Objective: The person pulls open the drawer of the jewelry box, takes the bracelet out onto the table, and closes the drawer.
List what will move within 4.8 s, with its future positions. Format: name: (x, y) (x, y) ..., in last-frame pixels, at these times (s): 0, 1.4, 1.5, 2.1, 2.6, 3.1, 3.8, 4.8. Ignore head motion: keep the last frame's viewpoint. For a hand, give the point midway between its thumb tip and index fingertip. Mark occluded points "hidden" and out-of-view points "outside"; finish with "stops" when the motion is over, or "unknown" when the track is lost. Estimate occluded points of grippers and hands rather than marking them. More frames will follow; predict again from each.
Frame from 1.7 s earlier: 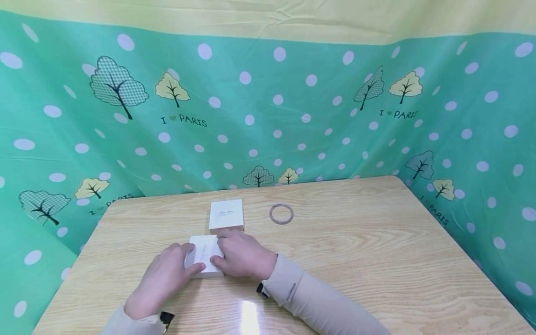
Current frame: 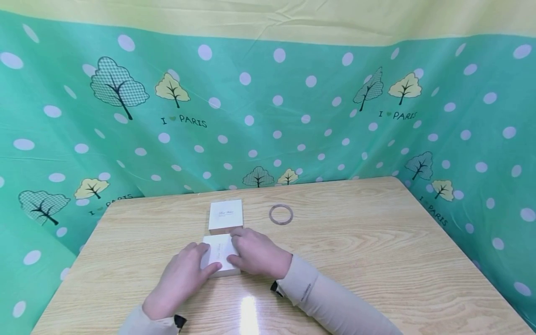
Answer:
right hand: (227, 255) (244, 244) (245, 246) (245, 253) (245, 252) (246, 253) (249, 253) (253, 253)

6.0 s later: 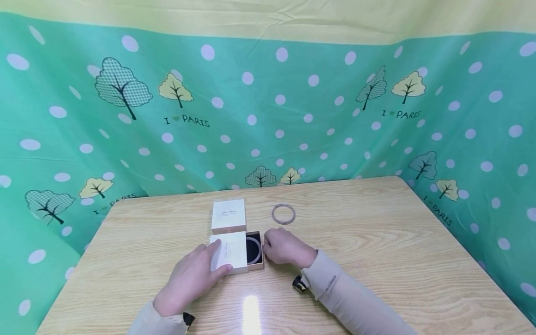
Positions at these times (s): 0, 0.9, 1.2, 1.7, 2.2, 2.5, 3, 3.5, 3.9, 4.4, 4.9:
right hand: (264, 251) (270, 250) (271, 250) (273, 249) (276, 248) (276, 248) (278, 248) (279, 247) (278, 243) (268, 236) (257, 240)

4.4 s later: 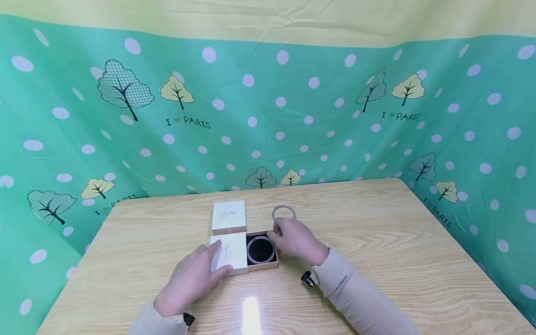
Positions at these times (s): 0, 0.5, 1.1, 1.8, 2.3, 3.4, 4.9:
right hand: (268, 237) (257, 241) (251, 247) (251, 251) (251, 252) (251, 257) (252, 257)

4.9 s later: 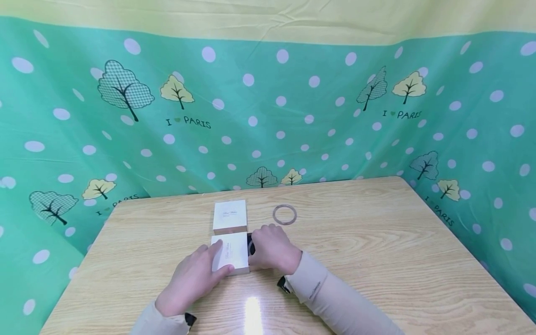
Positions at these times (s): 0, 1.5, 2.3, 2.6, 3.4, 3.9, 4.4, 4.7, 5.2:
pale purple bangle bracelet: (255, 247) (260, 243) (269, 239) (272, 238) (280, 237) (282, 239) stops
right hand: (253, 257) (250, 242) (261, 240) (265, 239) (274, 236) (278, 240) (279, 247) (279, 250) (279, 251)

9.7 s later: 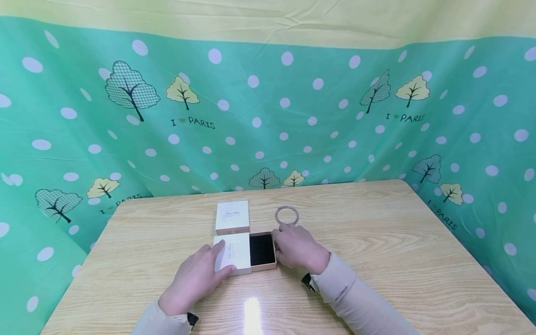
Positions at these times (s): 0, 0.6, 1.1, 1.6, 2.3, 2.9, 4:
right hand: (276, 249) (271, 251) (269, 253) (265, 255) (264, 256) (262, 256) (257, 258)

